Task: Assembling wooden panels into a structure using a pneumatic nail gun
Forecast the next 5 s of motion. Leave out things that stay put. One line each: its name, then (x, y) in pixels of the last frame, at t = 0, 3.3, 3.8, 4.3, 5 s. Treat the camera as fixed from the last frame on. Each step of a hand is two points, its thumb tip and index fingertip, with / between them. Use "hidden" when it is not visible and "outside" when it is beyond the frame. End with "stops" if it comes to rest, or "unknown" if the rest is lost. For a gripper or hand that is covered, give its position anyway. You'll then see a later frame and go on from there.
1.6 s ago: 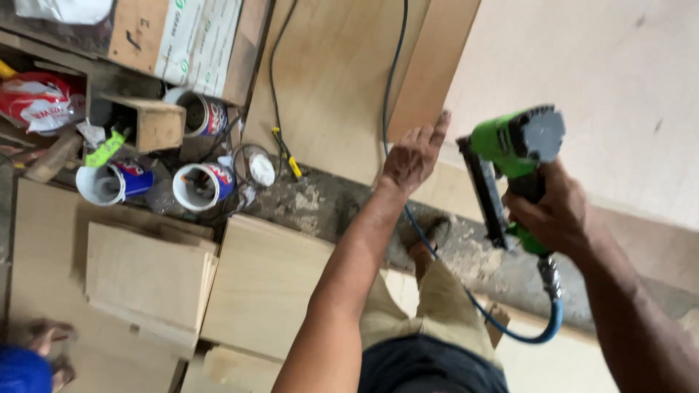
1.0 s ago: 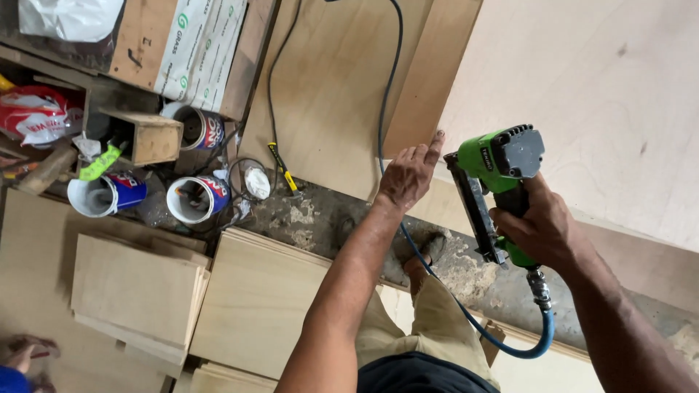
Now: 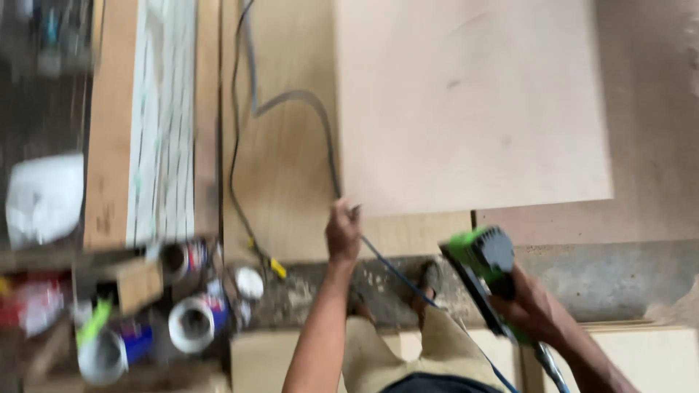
green pneumatic nail gun: (485, 273) hidden hidden hidden (565, 149)
left hand: (358, 207)/(348, 200) (435, 195)/(418, 205) (436, 119)/(425, 132) (534, 52)/(562, 25) (522, 42)/(553, 50)

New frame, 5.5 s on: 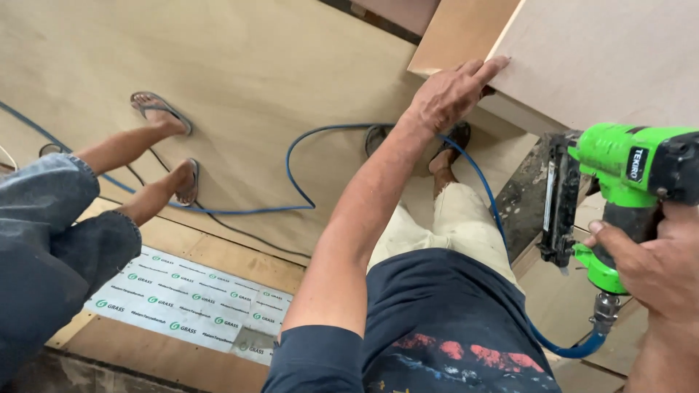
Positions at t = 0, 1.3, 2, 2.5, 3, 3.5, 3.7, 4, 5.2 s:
green pneumatic nail gun: (617, 186) (592, 149) (604, 154) (584, 153) (629, 274) (656, 317) (655, 317) outside outside
left hand: (480, 86)/(503, 59) (481, 110)/(531, 81) (490, 118)/(543, 91) (480, 129)/(523, 96) (495, 104)/(490, 69) (433, 74)/(449, 65) (424, 75)/(436, 54) (549, 182)/(547, 180) outside
right hand: (593, 220)/(614, 204) (562, 187)/(597, 154) (573, 190)/(602, 160) (565, 191)/(594, 158) (606, 293)/(616, 284) (635, 329)/(651, 326) (676, 327)/(650, 316) (696, 322)/outside outside

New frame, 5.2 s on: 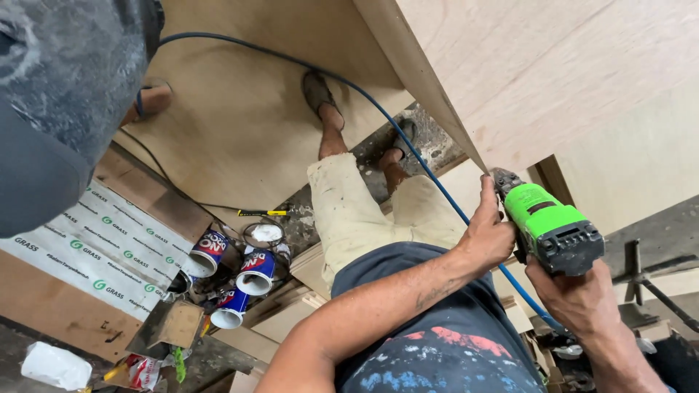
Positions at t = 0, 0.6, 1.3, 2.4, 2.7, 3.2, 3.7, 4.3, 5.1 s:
green pneumatic nail gun: (544, 224) (544, 217) (531, 193) (510, 134) (502, 116) (486, 78) (483, 60) (474, 32) outside
left hand: (510, 224)/(501, 173) (511, 215)/(486, 170) (496, 187)/(480, 139) (467, 130)/(444, 90) (451, 116)/(453, 78) (446, 81)/(442, 53) (436, 62)/(431, 33) (421, 46)/(399, 16) outside
right hand: (545, 264)/(537, 264) (549, 253)/(537, 256) (518, 237)/(524, 212) (493, 184)/(510, 148) (490, 168)/(482, 153) (462, 130)/(473, 108) (463, 122)/(477, 100) (457, 94)/(471, 73) (429, 24)/(451, 21)

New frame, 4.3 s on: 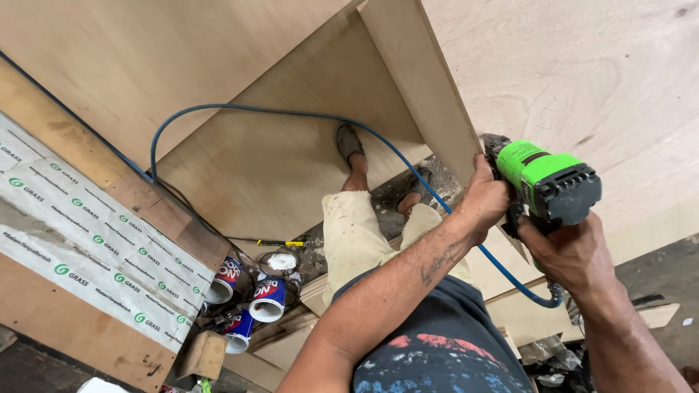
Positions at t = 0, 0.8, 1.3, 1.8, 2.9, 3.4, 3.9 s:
green pneumatic nail gun: (537, 181) (533, 143) (528, 115) (521, 92) (515, 37) (593, 138) outside
left hand: (507, 196)/(477, 153) (502, 153)/(482, 124) (491, 127)/(483, 103) (482, 108)/(477, 86) (469, 51)/(455, 48) (414, 126)/(402, 106) (546, 208)/(538, 157)
right hand: (524, 223)/(533, 206) (517, 187)/(529, 183) (514, 161)/(528, 158) (505, 142)/(518, 139) (499, 89)/(517, 83) (558, 179)/(564, 186) (685, 342)/(667, 354)

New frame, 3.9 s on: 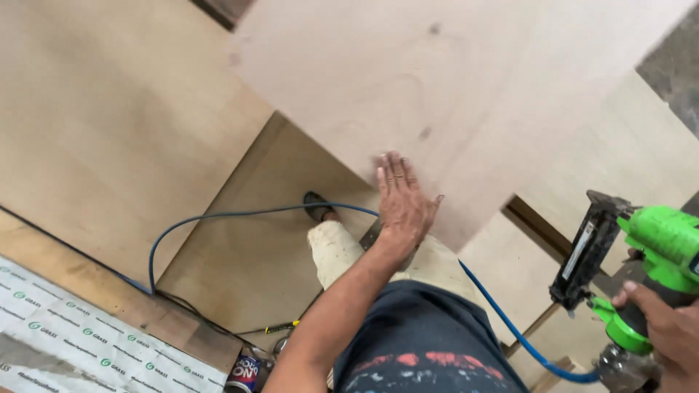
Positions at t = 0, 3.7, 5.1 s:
green pneumatic nail gun: (650, 262) (643, 264) (601, 185)
right hand: (626, 277)/(618, 296) (637, 279)/(640, 285) (610, 210)/(599, 193)

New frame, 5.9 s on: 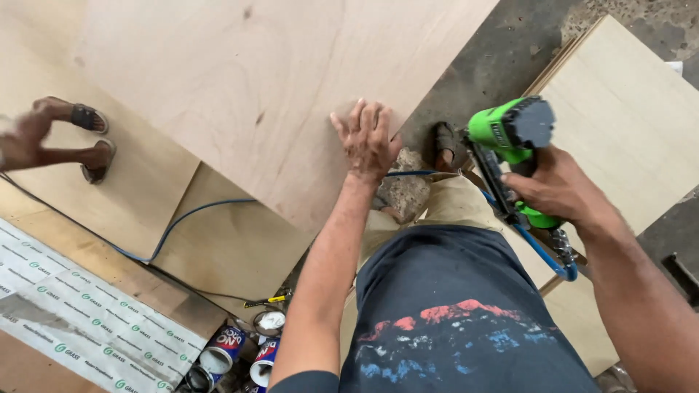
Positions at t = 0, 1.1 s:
green pneumatic nail gun: (511, 147) (509, 38)
left hand: (398, 132)/(387, 112) (421, 101)/(444, 59)
right hand: (510, 178)/(507, 158) (521, 73)/(523, 71)

